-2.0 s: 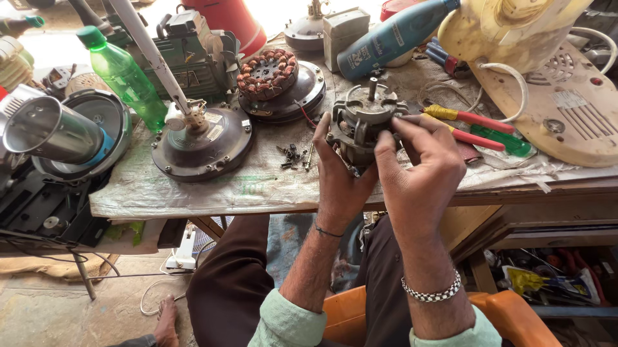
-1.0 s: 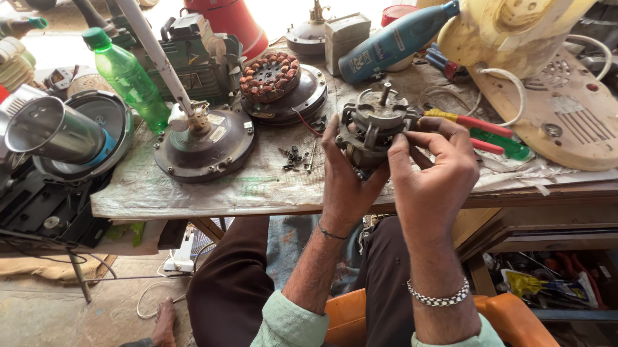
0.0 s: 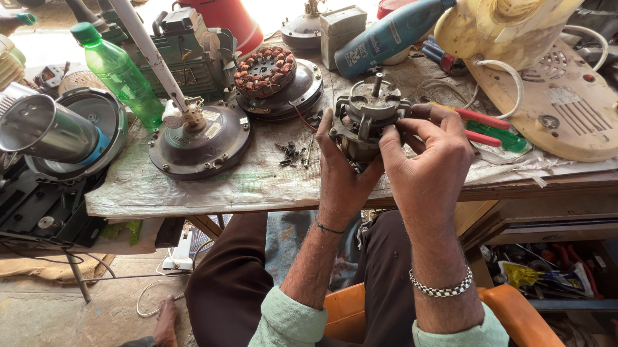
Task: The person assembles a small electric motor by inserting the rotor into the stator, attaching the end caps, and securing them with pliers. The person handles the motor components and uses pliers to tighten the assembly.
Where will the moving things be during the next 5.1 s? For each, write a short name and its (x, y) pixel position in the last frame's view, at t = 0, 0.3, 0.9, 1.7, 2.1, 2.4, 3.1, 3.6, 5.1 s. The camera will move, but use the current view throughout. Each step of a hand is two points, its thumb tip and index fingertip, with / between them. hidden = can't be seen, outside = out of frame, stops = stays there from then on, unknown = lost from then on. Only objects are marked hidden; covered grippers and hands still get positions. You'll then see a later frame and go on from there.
small grey electric motor: (368, 119) (366, 118) (365, 119) (362, 119) (362, 120) (367, 121) (363, 119) (361, 124) (354, 122)
right hand: (388, 128)/(396, 119) (388, 129)/(394, 125) (386, 129)/(396, 127) (384, 127)/(394, 126) (384, 130)/(393, 127) (387, 129)/(396, 125) (387, 124)/(395, 126) (382, 130)/(390, 125) (373, 134)/(387, 118)

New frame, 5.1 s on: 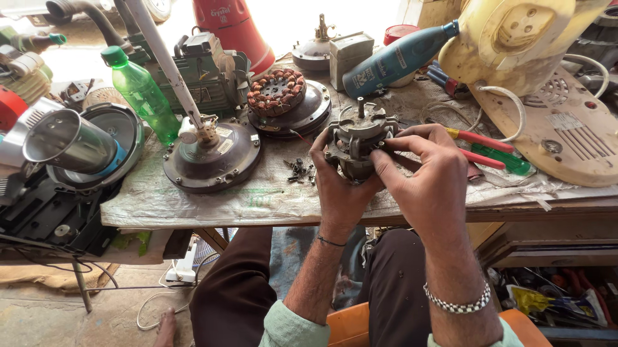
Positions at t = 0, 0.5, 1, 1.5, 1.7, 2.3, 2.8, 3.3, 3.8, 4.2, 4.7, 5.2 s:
small grey electric motor: (360, 141) (362, 140) (365, 141) (368, 141) (369, 141) (368, 140) (365, 139) (368, 140) (374, 144) (377, 144) (373, 143) (371, 142)
left hand: (385, 165)/(332, 128) (386, 167)/(333, 128) (388, 168)/(335, 128) (390, 168)/(338, 128) (393, 167)/(338, 128) (394, 169)/(337, 127) (393, 167)/(338, 127) (395, 168)/(340, 127) (401, 170)/(343, 129) (402, 172)/(343, 131) (399, 172)/(340, 132) (397, 169)/(339, 131)
right hand: (378, 153)/(393, 138) (369, 167)/(391, 117) (371, 169)/(396, 117) (370, 173)/(400, 110) (373, 173)/(408, 114) (366, 177)/(401, 131) (363, 183)/(400, 133) (365, 182)/(402, 135) (396, 152)/(404, 140) (397, 153)/(406, 142) (393, 152)/(403, 147) (395, 151)/(401, 140)

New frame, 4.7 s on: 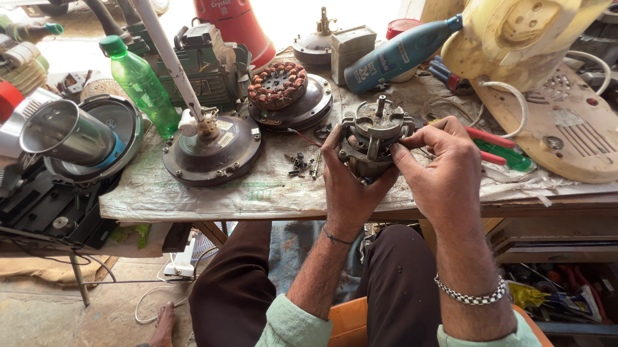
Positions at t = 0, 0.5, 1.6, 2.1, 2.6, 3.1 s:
right hand: (394, 148)/(404, 142) (396, 146)/(402, 136) (403, 143)/(407, 132) (394, 141)/(404, 135) (395, 142)/(403, 134) (399, 143)/(406, 127)

